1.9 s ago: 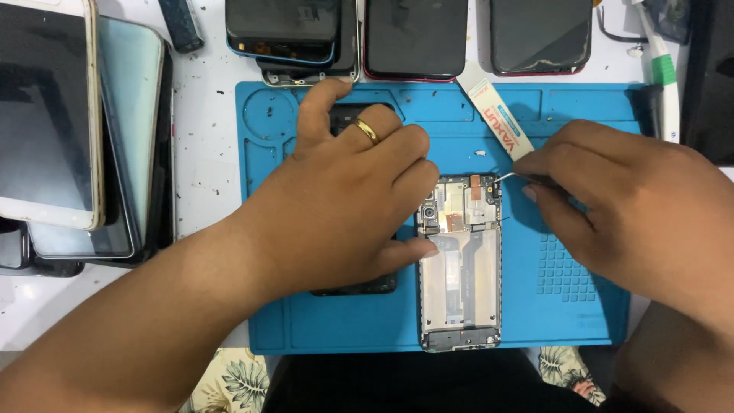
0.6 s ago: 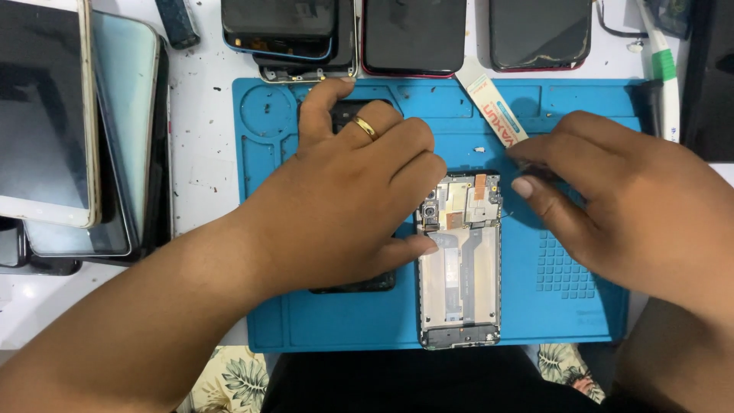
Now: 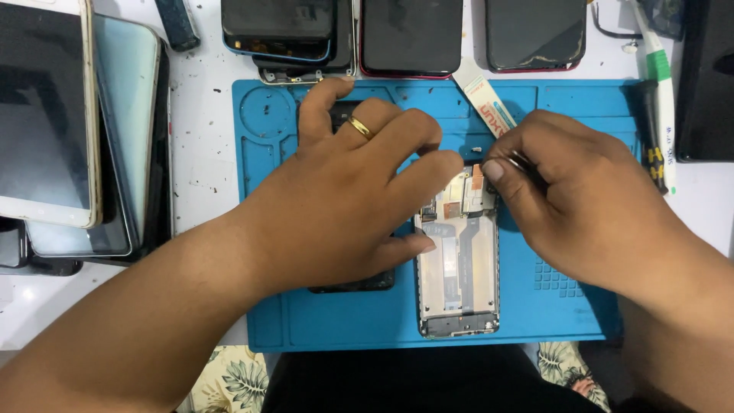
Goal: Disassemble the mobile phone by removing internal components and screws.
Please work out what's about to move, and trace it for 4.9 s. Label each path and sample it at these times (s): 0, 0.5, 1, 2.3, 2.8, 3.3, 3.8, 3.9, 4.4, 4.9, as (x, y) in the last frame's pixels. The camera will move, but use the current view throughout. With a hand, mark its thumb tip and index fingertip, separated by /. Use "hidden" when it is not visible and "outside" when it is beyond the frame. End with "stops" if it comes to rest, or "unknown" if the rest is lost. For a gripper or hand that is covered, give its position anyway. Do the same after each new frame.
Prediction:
curved metal tweezers: (522, 163) (526, 159) (527, 160) (531, 142) (540, 137) (604, 151) (608, 106) (604, 99) (543, 120) (510, 155)
phone motherboard: (463, 193) (465, 191) (470, 189) (470, 188) (472, 184) (473, 166) (441, 142) (435, 138) (429, 131) (420, 131)
camera module with copper foil: hidden hidden hidden (435, 199) (439, 191) (438, 190) (437, 188) (437, 180) (445, 169) (441, 166)
left hand: (418, 243)/(441, 172) (417, 202)/(395, 227) (439, 231)/(423, 247) (389, 188)/(444, 164) (403, 184)/(442, 160) (434, 143)/(466, 140) (423, 157)/(441, 116) (417, 149)/(435, 129) (414, 143)/(425, 115) (411, 145)/(423, 114)
right hand: (494, 166)/(495, 171) (488, 161)/(493, 163) (491, 160)/(492, 165) (508, 154)/(506, 173) (513, 148)/(512, 167) (544, 151)/(544, 136) (566, 100)/(558, 81) (576, 95)/(554, 67) (531, 140)/(527, 68) (507, 164)/(499, 138)

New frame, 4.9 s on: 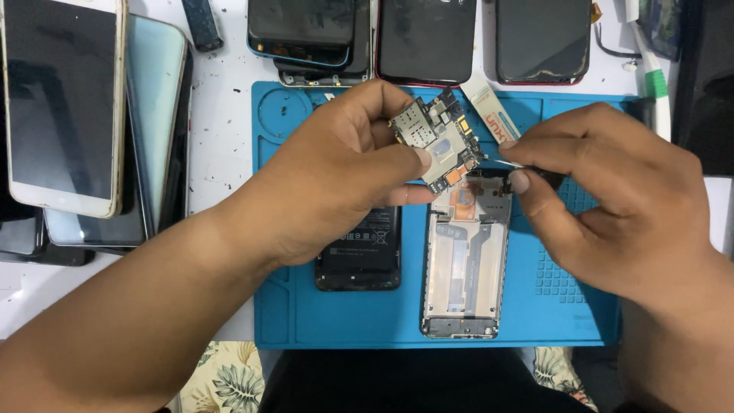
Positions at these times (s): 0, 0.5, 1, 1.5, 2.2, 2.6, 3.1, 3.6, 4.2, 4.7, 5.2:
curved metal tweezers: (522, 168) (489, 152) (482, 159) (515, 163) (487, 161) (521, 178) (505, 172) (521, 179) (494, 197) (488, 205) (489, 203)
phone motherboard: (438, 141) (436, 143) (436, 146) (438, 142) (434, 148) (441, 158) (438, 148) (444, 156) (435, 142) (427, 139) (428, 140)
camera module with copper foil: (456, 176) (455, 177) (452, 182) (452, 181) (451, 183) (454, 194) (453, 186) (461, 192) (456, 173) (456, 164) (458, 164)
left hand: (429, 155)/(440, 126) (431, 156)/(438, 130) (438, 162)/(437, 140) (428, 150)/(435, 125) (439, 163)/(427, 142) (441, 166)/(437, 143) (443, 164)/(430, 146) (444, 168)/(437, 144) (438, 153)/(427, 135) (430, 155)/(428, 133) (425, 163)/(429, 134)
right hand: (518, 176)/(511, 151) (508, 175)/(505, 157) (504, 183)/(500, 165) (510, 177)/(517, 144) (503, 158)/(504, 162) (499, 193)/(515, 155) (508, 159)/(511, 151) (509, 188)/(523, 147) (485, 208)/(496, 184) (468, 217)/(490, 195) (474, 211)/(491, 190)

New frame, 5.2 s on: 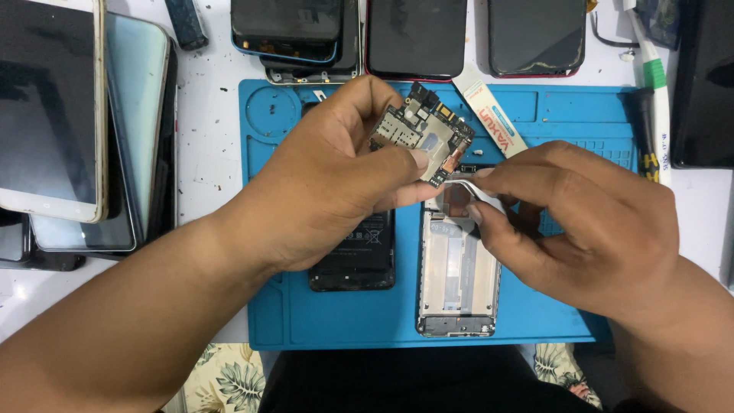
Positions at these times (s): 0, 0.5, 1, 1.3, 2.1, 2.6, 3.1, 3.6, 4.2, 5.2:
curved metal tweezers: (486, 198) (473, 191) (477, 185) (471, 180) (487, 175) (471, 192) (470, 191) (487, 184) (518, 192) (436, 200)
phone motherboard: (423, 134) (422, 135) (420, 136) (418, 139) (424, 127) (427, 131) (425, 133) (423, 130) (442, 148) (325, 22)
camera module with copper foil: (454, 158) (458, 155) (453, 153) (454, 152) (459, 143) (460, 154) (461, 151) (465, 150) (479, 172) (404, 188)
left hand: (421, 158)/(424, 128) (430, 157)/(438, 122) (423, 156)/(424, 137) (436, 167)/(413, 148) (424, 145)/(426, 94) (432, 146)/(436, 121) (426, 147)/(407, 103) (423, 145)/(430, 112) (447, 172)/(444, 155) (323, 31)/(323, 1)
right hand: (472, 206)/(489, 185) (476, 198)/(484, 186) (473, 200)/(491, 182) (472, 193)/(482, 177) (510, 182)/(492, 167) (477, 203)/(479, 186) (472, 190)/(486, 185) (490, 193)/(502, 184) (468, 201)/(506, 180) (437, 203)/(436, 193)

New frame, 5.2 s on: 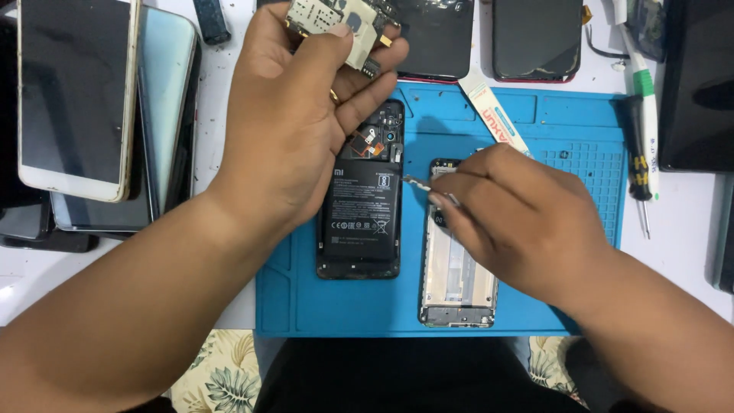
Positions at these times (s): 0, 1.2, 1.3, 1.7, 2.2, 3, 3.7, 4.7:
curved metal tweezers: (442, 195) (414, 212) (411, 222) (501, 172) (541, 138) (502, 179) (474, 176) (475, 175)
phone motherboard: (347, 23) (354, 27) (354, 28) (402, 50) (455, 140) (445, 150) (442, 160) (445, 167)
camera module with copper foil: (413, 181) (362, 160) (362, 160) hidden hidden hidden hidden hidden
left hand: (346, 32)/(346, 4) (335, 36)/(346, 17) (338, 37)/(346, 27) (403, 71)/(403, 49) (449, 140)/(449, 134) (448, 159)/(431, 149) (445, 177)/(420, 167) (455, 182)/(404, 174)
right hand: (442, 198)/(442, 188) (416, 217)/(384, 194) (413, 225)/(374, 193) (475, 171)/(465, 144) (525, 143)/(514, 96) (481, 175)/(491, 161) (480, 181)/(479, 181) (476, 177)/(484, 162)

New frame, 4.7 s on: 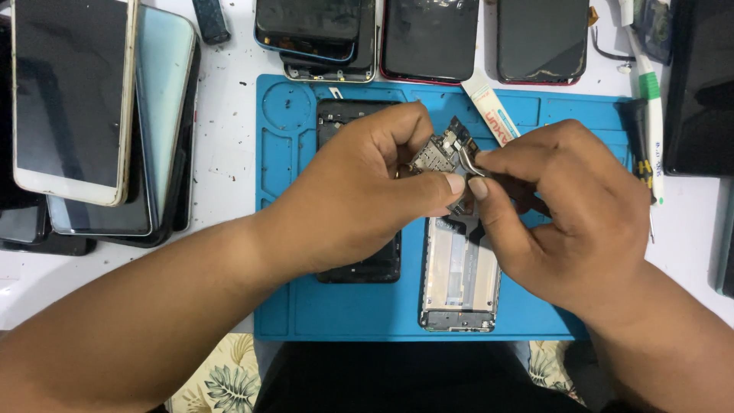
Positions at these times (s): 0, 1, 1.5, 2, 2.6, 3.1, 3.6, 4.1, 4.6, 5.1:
curved metal tweezers: (477, 172) (470, 161) (484, 157) (552, 137) (560, 161) (581, 201) (579, 225) (568, 248) hidden hidden
phone motherboard: (447, 164) (444, 167) (448, 167) (459, 152) (472, 168) (475, 172) (476, 178) (476, 185) (472, 185) (473, 195)
tiny black front camera module: hidden hidden hidden (490, 136) (501, 162) (510, 167) (509, 177) (506, 189) (505, 184) (505, 194)
left hand: (458, 180)/(405, 172) (448, 187)/(409, 183) (450, 187)/(400, 176) (448, 152)/(444, 139) (457, 166)/(466, 153) (461, 169)/(469, 165) (457, 165)/(498, 160) (462, 171)/(507, 168) (459, 169)/(499, 168) (467, 176)/(496, 180)
right hand: (479, 174)/(487, 160) (488, 174)/(478, 150) (498, 165)/(489, 146) (529, 149)/(506, 137) (496, 177)/(508, 157) (510, 161)/(525, 161) (505, 169)/(517, 165) (499, 181)/(514, 178) (489, 199)/(534, 161) (487, 192)/(518, 181)

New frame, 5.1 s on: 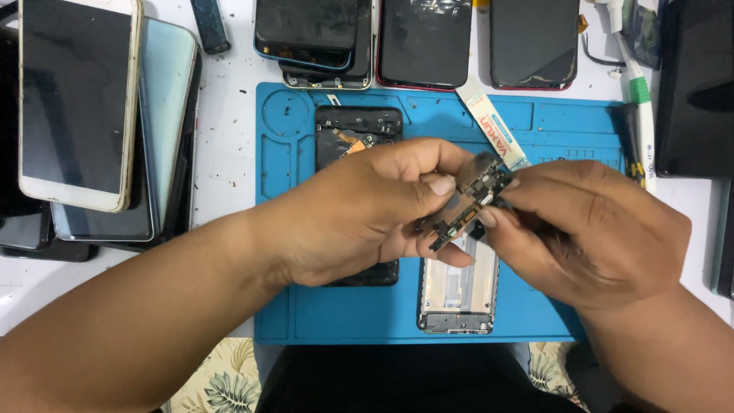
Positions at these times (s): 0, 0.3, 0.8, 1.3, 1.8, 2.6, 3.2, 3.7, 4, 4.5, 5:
curved metal tweezers: hidden hidden hidden (580, 277) (485, 206) (569, 157) (579, 143) (576, 141) (573, 139) (606, 122) (598, 132)
phone motherboard: (468, 202) (465, 212) (469, 214) (457, 190) (333, 48) (440, 98) (467, 136) (469, 142) (474, 139) (492, 155) (487, 151)
tiny black front camera module: (499, 201) (494, 215) (496, 220) (503, 207) (433, 198) hidden hidden hidden hidden hidden hidden
left hand: (461, 183)/(490, 187) (462, 188)/(500, 201) (467, 192)/(505, 210) (449, 171)/(495, 166) (315, 47)/(335, 26) (420, 117)/(435, 81) (438, 150)/(471, 108) (429, 157)/(485, 111) (433, 161)/(478, 102) (444, 175)/(472, 130) (453, 169)/(464, 89)
right hand: (482, 199)/(512, 188) (483, 218)/(513, 208) (489, 236)/(509, 214) (488, 223)/(526, 199) (433, 211)/(445, 193) (499, 134)/(508, 100) (513, 146)/(500, 132) (506, 149)/(495, 115) (504, 148)/(501, 122) (580, 165)/(519, 117) (513, 148)/(510, 116)

